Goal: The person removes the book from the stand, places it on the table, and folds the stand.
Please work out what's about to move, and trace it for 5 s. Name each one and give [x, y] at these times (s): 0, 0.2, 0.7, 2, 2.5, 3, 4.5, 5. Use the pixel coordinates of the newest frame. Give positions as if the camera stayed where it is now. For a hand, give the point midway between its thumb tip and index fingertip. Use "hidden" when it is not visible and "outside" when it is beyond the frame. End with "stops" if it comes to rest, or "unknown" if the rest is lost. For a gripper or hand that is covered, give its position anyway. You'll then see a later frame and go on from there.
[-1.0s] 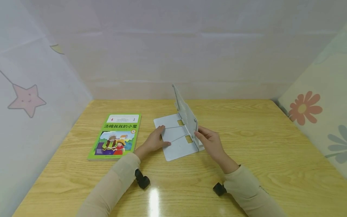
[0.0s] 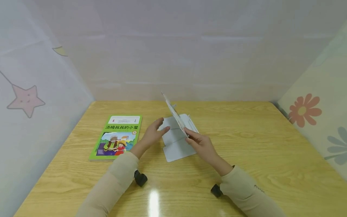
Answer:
white folding book stand: [179, 128] [178, 128] [176, 128] [173, 131] [173, 134] [172, 135] stops
left hand: [169, 122] [166, 114] [164, 113] [154, 126] [151, 132] [150, 136] [150, 142] unknown
right hand: [189, 135] [187, 136] [182, 140] [173, 149] [171, 152] [170, 156] [172, 152] [198, 138]

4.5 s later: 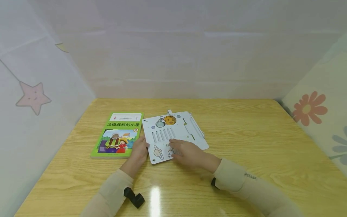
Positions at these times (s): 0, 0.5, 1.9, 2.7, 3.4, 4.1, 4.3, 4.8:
right hand: [174, 151] [200, 137] [202, 144] [200, 144] [200, 145] stops

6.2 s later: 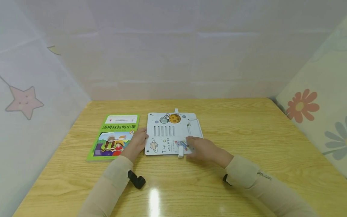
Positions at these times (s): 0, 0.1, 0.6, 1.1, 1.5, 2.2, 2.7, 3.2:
right hand: [190, 149] [187, 150] [182, 152] [182, 151] [181, 150] [182, 150] [185, 131] [185, 115]

